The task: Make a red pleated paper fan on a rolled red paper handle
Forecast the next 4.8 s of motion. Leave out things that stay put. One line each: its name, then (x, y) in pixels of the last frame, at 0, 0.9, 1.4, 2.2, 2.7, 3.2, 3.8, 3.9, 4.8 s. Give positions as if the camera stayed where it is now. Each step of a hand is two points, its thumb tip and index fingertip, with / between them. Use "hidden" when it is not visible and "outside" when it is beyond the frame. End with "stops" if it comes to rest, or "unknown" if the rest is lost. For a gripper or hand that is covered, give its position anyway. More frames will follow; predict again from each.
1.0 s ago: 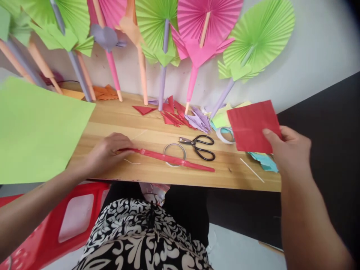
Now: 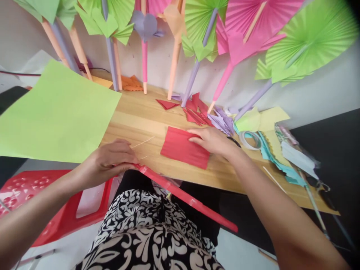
folded red pleated paper fan: (172, 188) (177, 164) (177, 164) (177, 165) (177, 165) (176, 166) (177, 167) (177, 167) (177, 164)
red rectangular paper sheet: (186, 147) (179, 151) stops
left hand: (134, 166)/(140, 166) (147, 156)/(149, 156) (146, 156)/(149, 155) (147, 158)/(150, 156) (147, 158)/(150, 156) (145, 160)/(149, 159) (146, 160)/(146, 161) (146, 161)/(147, 161) (151, 162)/(153, 154)
right hand: (189, 139)/(183, 133) (206, 174)/(201, 167) (205, 175)/(199, 170) (206, 176)/(201, 171) (205, 175)/(200, 171) (206, 176)/(201, 172) (204, 179)/(198, 170) (202, 179)/(196, 171) (200, 174)/(195, 167)

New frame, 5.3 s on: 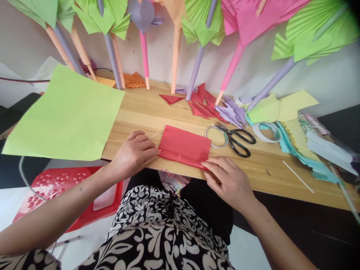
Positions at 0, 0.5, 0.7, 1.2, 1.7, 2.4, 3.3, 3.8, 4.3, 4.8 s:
left hand: (157, 154)/(158, 155) (157, 153)/(157, 155) (158, 153)/(158, 154) (149, 154)/(156, 151) (144, 144)/(148, 142) (154, 158)/(156, 150) (147, 153)/(147, 154) (147, 150)/(149, 151) (145, 153)/(151, 154) (148, 153)/(151, 153)
right hand: (207, 171)/(201, 164) (205, 171)/(203, 164) (206, 169)/(203, 163) (204, 170)/(202, 162) (205, 169)/(203, 161) (203, 171)/(203, 158) (208, 167)/(207, 165) (208, 165)/(205, 164) (213, 165)/(206, 161) (208, 170)/(203, 164)

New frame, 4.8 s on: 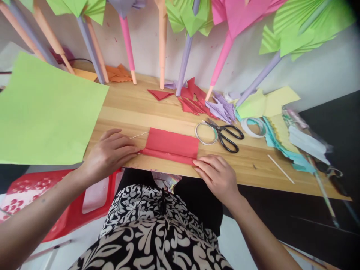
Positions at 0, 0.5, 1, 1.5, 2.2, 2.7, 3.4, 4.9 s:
left hand: (134, 153)/(138, 153) (135, 151)/(138, 149) (135, 150)/(138, 149) (135, 151)/(139, 148) (137, 149)/(139, 149) (138, 151)/(141, 150) (134, 153)/(138, 152) (175, 171)/(181, 158)
right hand: (198, 167)/(193, 161) (197, 164)/(193, 160) (197, 163)/(195, 161) (197, 164)/(195, 160) (199, 160)/(195, 158) (199, 161)/(196, 158) (199, 160)/(194, 156) (201, 156)/(197, 153)

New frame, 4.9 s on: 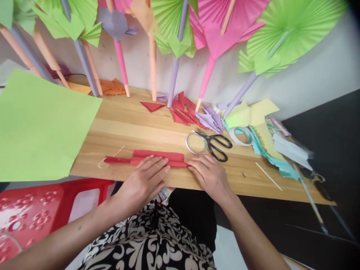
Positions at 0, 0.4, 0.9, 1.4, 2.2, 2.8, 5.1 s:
thin white tape roll: (197, 143) (197, 143) (197, 143) (211, 127) (196, 156) (194, 155) hidden
left hand: (166, 182)/(171, 168) (164, 179)/(173, 172) (165, 181)/(172, 175) (165, 180)/(171, 176) (171, 156)/(176, 148) (176, 156)/(167, 162) (134, 150)/(128, 155)
right hand: (192, 166)/(188, 163) (207, 153)/(201, 149) (211, 142)/(210, 135) (220, 126)/(217, 133) (215, 147)/(210, 153) (212, 146)/(196, 151) unknown

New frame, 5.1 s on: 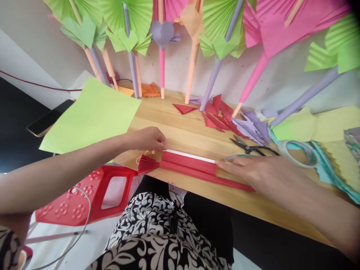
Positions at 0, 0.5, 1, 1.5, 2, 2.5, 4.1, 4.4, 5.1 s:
thin white tape roll: hidden (254, 157) (279, 156) (296, 139) hidden hidden (275, 149) (248, 159) (241, 161)
left hand: (165, 150)/(159, 154) (170, 134)/(165, 136) (164, 131)/(162, 131) (200, 139)/(195, 144) (220, 154)/(228, 168) (227, 162)/(228, 173) (169, 138)/(163, 141) (161, 151)/(157, 155) (163, 151)/(157, 157)

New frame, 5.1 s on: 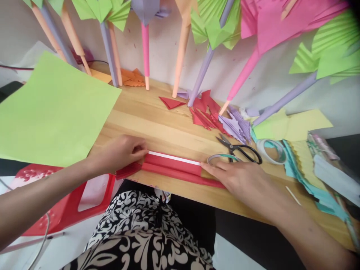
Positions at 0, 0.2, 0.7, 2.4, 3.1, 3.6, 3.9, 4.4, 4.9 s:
thin white tape roll: (224, 160) (224, 159) (224, 158) (222, 159) (225, 165) (226, 166) (228, 167) (227, 159) (231, 163)
black-handled scissors: (238, 150) (238, 150) (238, 150) (238, 150) (238, 150) (238, 150) (236, 152) (237, 162) (244, 244)
left hand: (145, 151)/(139, 158) (145, 151)/(139, 158) (146, 151)/(140, 158) (181, 179)/(189, 181) (187, 179)/(195, 178) (211, 174)/(214, 174) (217, 170)/(214, 173) (216, 167)/(214, 165) (217, 167)/(218, 169)
right hand: (228, 170)/(203, 164) (226, 169)/(203, 163) (225, 169)/(203, 163) (219, 172)/(206, 169) (256, 165)/(242, 156) (249, 157)/(242, 145) (243, 156)/(238, 146) (247, 172)/(241, 152) (239, 234)/(219, 215)

